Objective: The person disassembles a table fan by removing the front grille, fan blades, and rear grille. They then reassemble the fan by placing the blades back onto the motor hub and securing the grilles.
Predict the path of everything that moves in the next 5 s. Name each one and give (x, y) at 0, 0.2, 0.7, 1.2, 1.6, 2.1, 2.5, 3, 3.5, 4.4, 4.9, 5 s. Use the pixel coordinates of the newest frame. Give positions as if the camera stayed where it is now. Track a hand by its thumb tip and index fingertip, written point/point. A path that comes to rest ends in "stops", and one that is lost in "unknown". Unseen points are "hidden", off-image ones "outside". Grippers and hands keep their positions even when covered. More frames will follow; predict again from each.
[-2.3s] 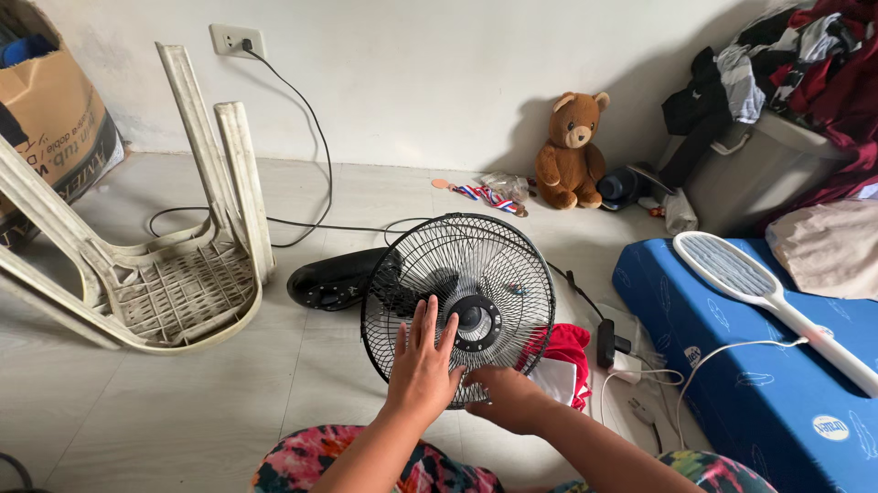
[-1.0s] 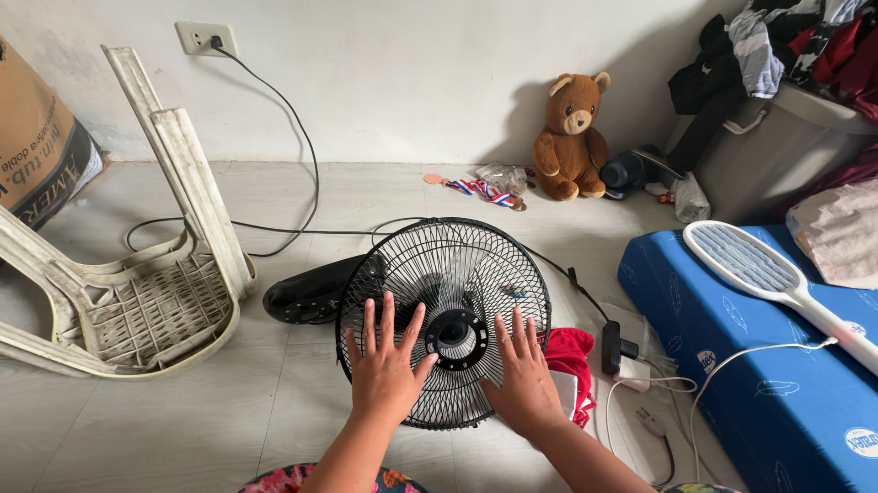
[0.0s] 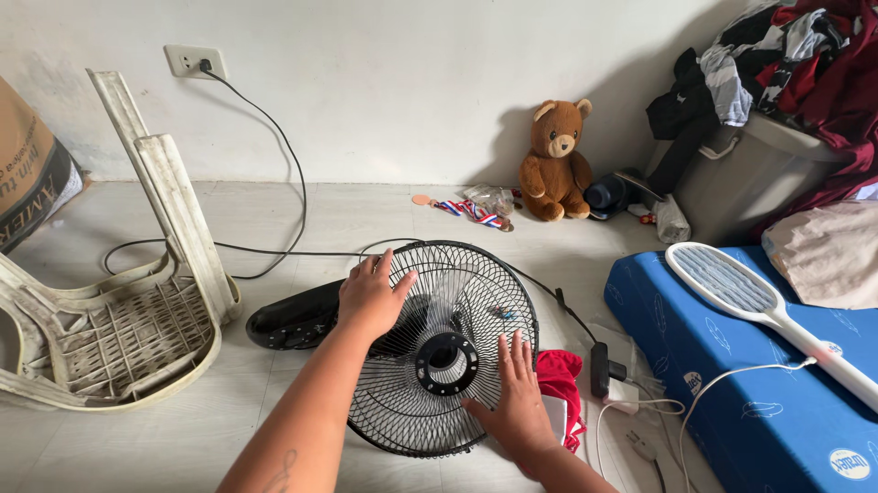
black wire front fan grille: (439, 351) (445, 352) (450, 347) (447, 345) (438, 348) (436, 347) (436, 344) (440, 345) (439, 344) (450, 327) stops
black table fan body with blades and rear grille: (388, 326) (386, 335) (391, 338) (392, 351) (385, 351) (382, 343) (384, 340) (388, 339) (383, 344) (390, 348) (382, 335) (380, 336)
left hand: (413, 273)/(385, 250) (408, 277)/(382, 260) (416, 257)/(415, 245) (397, 261)/(394, 256) (376, 269)/(373, 267) (375, 275)/(371, 270) (363, 271)/(364, 262) (368, 259)/(359, 291) (351, 290)/(347, 283) (391, 398)/(384, 402) (376, 372)/(358, 358) (373, 370)/(357, 353)
right hand: (465, 403)/(507, 332) (471, 382)/(515, 324) (389, 377)/(423, 288) (423, 394)/(420, 288) (391, 354)/(440, 268) (367, 371)/(436, 275) (366, 370)/(435, 276) (368, 372)/(437, 277) (374, 355)/(439, 280) (415, 397)/(474, 317) (402, 366)/(458, 293) (401, 366)/(457, 294)

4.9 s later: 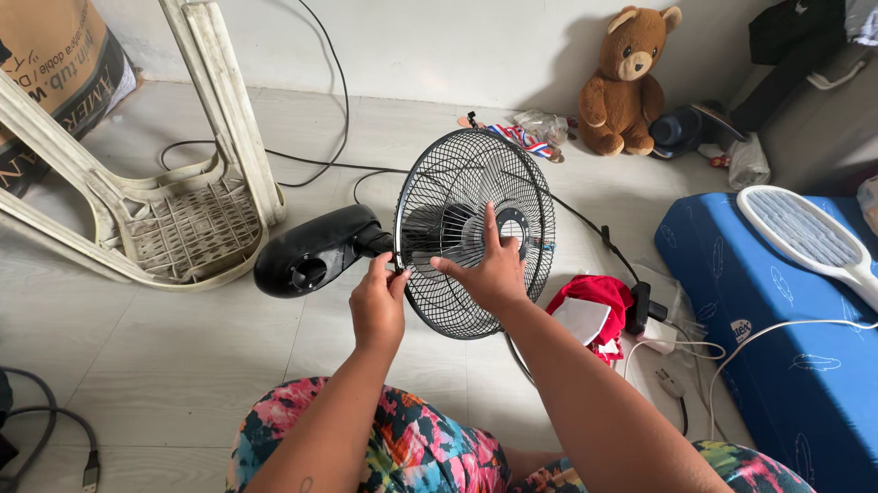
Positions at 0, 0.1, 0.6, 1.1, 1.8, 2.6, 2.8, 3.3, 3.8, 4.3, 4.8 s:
black wire front fan grille: (479, 233) (477, 233) (476, 224) (458, 221) (451, 220) (456, 217) (454, 216) (458, 222) (469, 232) (471, 239) (462, 235)
black table fan body with blades and rear grille: (414, 240) (413, 240) (411, 228) (398, 225) (394, 223) (397, 215) (396, 216) (398, 216) (412, 220) (415, 221) (418, 211)
left hand: (406, 272)/(390, 257) (404, 269)/(389, 252) (393, 251)/(376, 242) (359, 242)/(359, 249) (347, 238)/(339, 241) (356, 225)/(349, 229) (356, 222)/(349, 227) (358, 223)/(349, 228) (363, 220)/(357, 227) (366, 213)/(359, 218) (432, 241)/(349, 224)
right hand: (432, 267)/(496, 204) (431, 266)/(494, 205) (424, 248)/(489, 188) (404, 241)/(460, 176) (391, 240)/(444, 174) (400, 225)/(457, 164) (401, 224)/(459, 162) (404, 228)/(466, 167) (413, 241)/(479, 184) (419, 245)/(488, 191) (417, 220)/(491, 179)

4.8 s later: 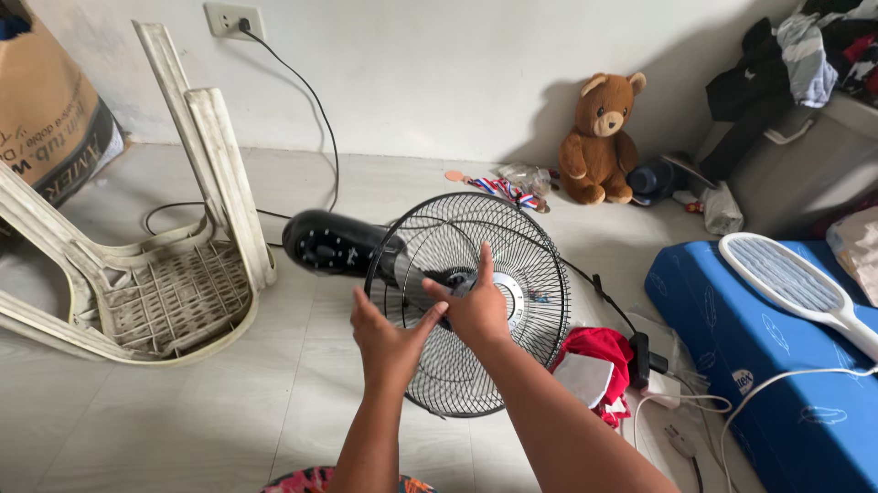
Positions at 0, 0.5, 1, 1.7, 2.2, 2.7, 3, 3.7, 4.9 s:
black wire front fan grille: (471, 303) (475, 303) (484, 308) (480, 303) (484, 304) (478, 299) (464, 300) (465, 280) (465, 276)
left hand: (442, 310)/(355, 294) (447, 313)/(379, 293) (455, 316)/(395, 280) (456, 311)/(390, 280) (458, 309)/(390, 284) (446, 311)/(381, 282) (424, 321)/(369, 309) (424, 316)/(365, 313) (461, 336)/(404, 346)
right hand: (426, 289)/(496, 245) (456, 288)/(506, 245) (415, 266)/(423, 235) (399, 253)/(398, 243) (391, 246)/(395, 224) (559, 338)/(554, 352) (564, 332)/(534, 340) (555, 322)/(539, 312) (512, 372)/(505, 366)

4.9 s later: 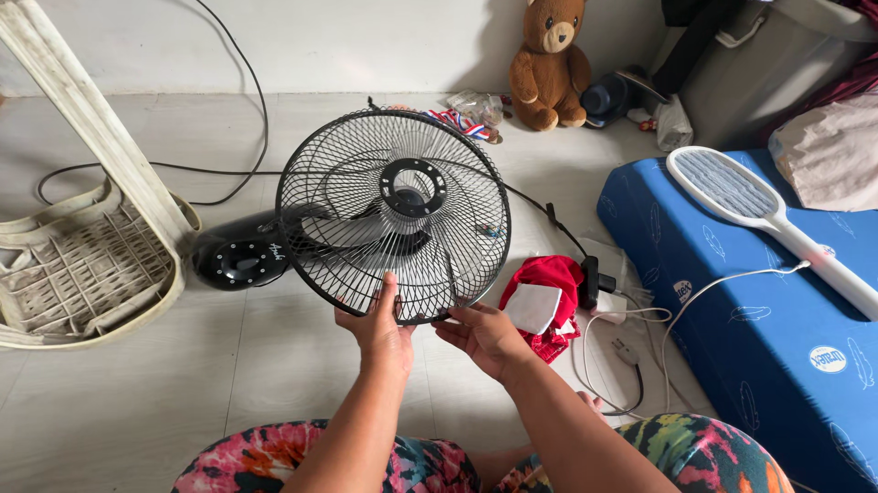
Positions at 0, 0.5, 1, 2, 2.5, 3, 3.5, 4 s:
black wire front fan grille: (397, 214) (396, 214) (392, 210) (396, 234) (403, 243) (407, 246) stops
left hand: (392, 277)/(340, 294) (408, 282)/(359, 298) (399, 271)/(359, 290) (300, 262)/(267, 267) (284, 275)/(295, 282) (286, 278)/(301, 286) (290, 279)/(300, 291) (271, 288)/(303, 281)
right hand: (454, 308)/(448, 303) (453, 315)/(447, 308) (451, 340)/(452, 292) (449, 312)/(474, 309) (458, 318)/(488, 316) (443, 306)/(491, 279) (373, 311)/(424, 258) (380, 308)/(425, 268)

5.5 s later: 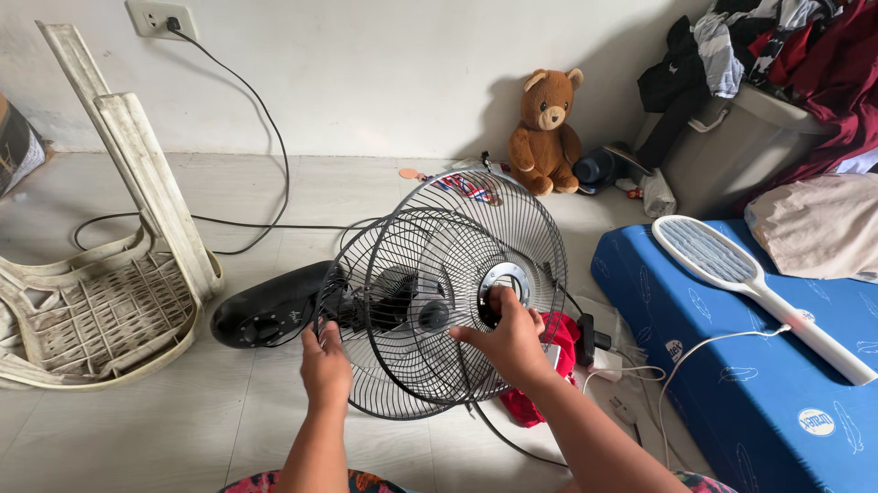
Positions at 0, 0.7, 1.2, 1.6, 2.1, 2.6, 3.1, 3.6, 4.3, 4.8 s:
black wire front fan grille: (469, 286) (477, 300) (472, 292) (502, 249) (335, 299) (272, 340) (289, 341) (287, 351) (271, 381) (231, 335)
black table fan body with blades and rear grille: (377, 310) (351, 335) (348, 334) (348, 334) (348, 334) (350, 340) (385, 305) (406, 251) stops
left hand: (331, 324)/(322, 325) (250, 330)/(259, 335) (296, 313)/(247, 305) (330, 327)/(331, 325) (153, 394)/(212, 357) (72, 451)/(116, 417) (100, 430)/(132, 407) (155, 411)/(167, 395) (146, 433)/(165, 422) (120, 389)/(138, 390)
right hand: (450, 335)/(491, 297) (484, 335)/(502, 305) (496, 328)/(502, 288) (572, 286)/(507, 240) (427, 249)/(323, 274) outside/(258, 467) (336, 427)/(330, 382) (406, 352)/(381, 332) (373, 391)/(387, 380) (323, 354)/(340, 331)

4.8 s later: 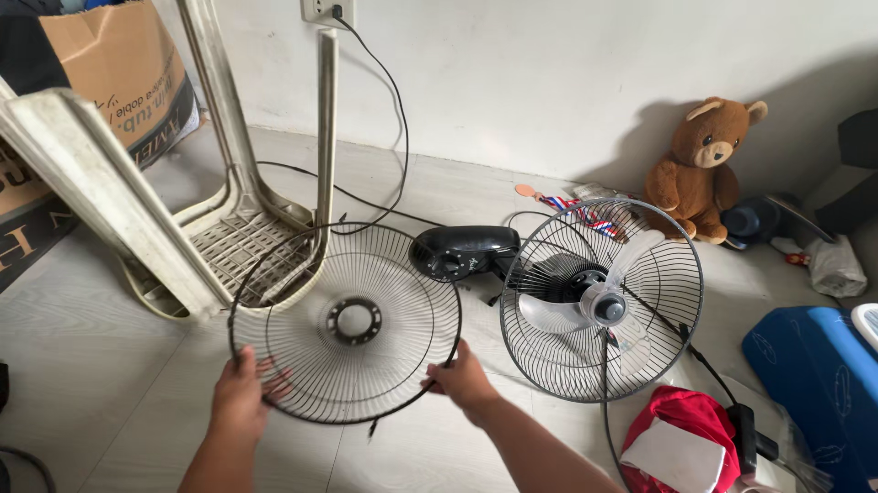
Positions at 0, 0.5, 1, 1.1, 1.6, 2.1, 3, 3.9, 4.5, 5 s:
black wire front fan grille: (347, 322) (363, 360) (361, 340) (361, 340) (358, 343) (354, 345) (377, 340) (403, 363) (399, 396) (395, 393)
off-white plastic stool: (206, 205) (206, 205) (206, 205) (206, 205) (206, 205) (206, 205) (206, 205) (197, 226) (169, 204) (204, 156)
left hand: (246, 350)/(259, 354) (268, 397)/(272, 394) (307, 345)/(243, 353) (337, 324)/(281, 318) (460, 434)/(454, 409) (430, 405)/(451, 391) (383, 309)/(386, 292) (190, 310)/(186, 304) (208, 308)/(219, 303) (266, 193)/(223, 164)
right hand: (431, 366)/(448, 345) (445, 428)/(472, 379) (509, 387)/(525, 364) (548, 363)/(570, 339) (600, 335)/(615, 314) (573, 319)/(575, 320) (426, 344)/(454, 304) (414, 476)/(400, 457) (440, 488)/(439, 485) (441, 471)/(447, 472)

